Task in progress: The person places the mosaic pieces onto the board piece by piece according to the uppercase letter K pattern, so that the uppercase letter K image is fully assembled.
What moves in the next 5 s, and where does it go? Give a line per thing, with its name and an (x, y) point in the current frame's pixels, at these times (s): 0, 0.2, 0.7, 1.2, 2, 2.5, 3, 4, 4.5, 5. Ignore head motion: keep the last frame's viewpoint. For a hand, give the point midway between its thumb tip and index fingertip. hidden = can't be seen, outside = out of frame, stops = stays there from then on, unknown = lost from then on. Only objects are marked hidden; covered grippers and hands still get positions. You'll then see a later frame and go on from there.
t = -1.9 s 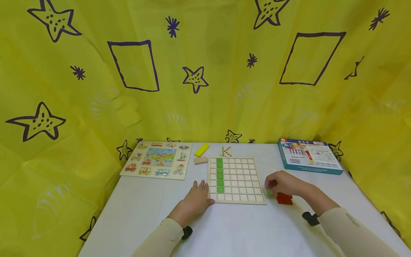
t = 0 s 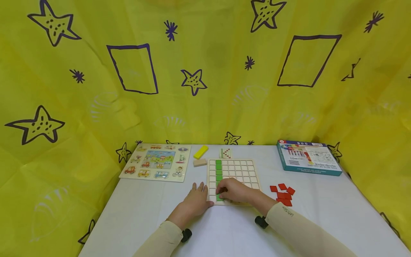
red square tile: (283, 186) (283, 186) (283, 186) (283, 186) (283, 186) (283, 186) (281, 185) (254, 165) (231, 171) (226, 178)
right hand: (220, 197) (221, 198) (219, 202) (249, 180) (287, 189) (282, 185) (282, 189) (257, 164) (234, 171) (229, 178)

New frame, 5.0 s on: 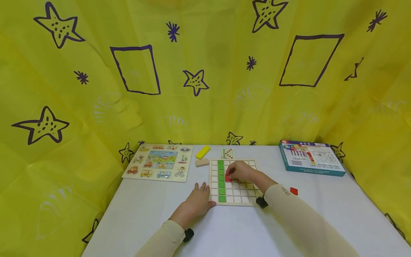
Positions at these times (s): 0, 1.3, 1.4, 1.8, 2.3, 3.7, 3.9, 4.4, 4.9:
red square tile: (294, 191) (294, 191) (294, 191) (294, 191) (294, 190) (245, 165) (238, 168) (234, 172) (234, 172)
right hand: (231, 178) (250, 168) (257, 167) (283, 177) (295, 192) (248, 164) (242, 167) (236, 172) (236, 172)

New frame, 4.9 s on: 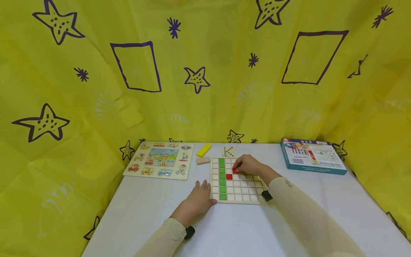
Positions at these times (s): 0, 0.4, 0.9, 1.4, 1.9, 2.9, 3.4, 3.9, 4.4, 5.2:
red square tile: (276, 187) (276, 187) (276, 187) (276, 186) (272, 181) (241, 163) stops
right hand: (237, 171) (244, 159) (273, 170) (278, 188) (274, 181) (243, 163) (244, 165) (246, 162) (278, 182) (290, 193)

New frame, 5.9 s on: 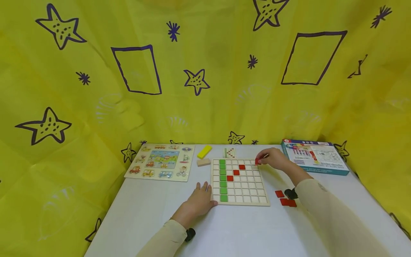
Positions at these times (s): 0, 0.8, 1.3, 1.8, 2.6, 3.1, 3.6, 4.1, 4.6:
red square tile: (258, 161) (247, 161) stops
red square tile: (279, 193) (279, 193) (279, 193) (280, 194) (261, 176) (238, 180) (237, 184) stops
right hand: (261, 161) (250, 161) (265, 170) (280, 194) (263, 177) (240, 179) (239, 183) (239, 182) (272, 181)

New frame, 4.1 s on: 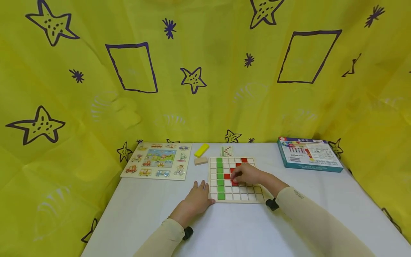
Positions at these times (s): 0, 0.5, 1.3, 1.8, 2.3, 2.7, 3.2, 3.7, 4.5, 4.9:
red square tile: (281, 199) (281, 199) (280, 198) (263, 185) (245, 187) stops
right hand: (236, 180) (268, 178) (283, 201) (265, 185) (247, 187) (245, 189) (245, 189) (255, 181) (290, 203) (287, 202)

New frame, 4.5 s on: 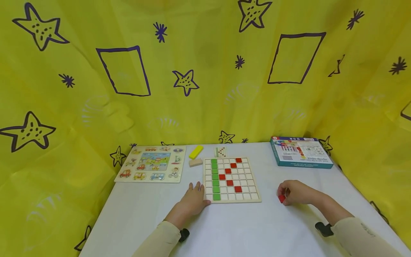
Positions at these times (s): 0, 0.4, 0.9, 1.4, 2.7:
red square tile: (282, 198) (279, 196) (263, 189) (247, 194) (247, 195)
right hand: (284, 201) (281, 200) (266, 190) (250, 193) (249, 196)

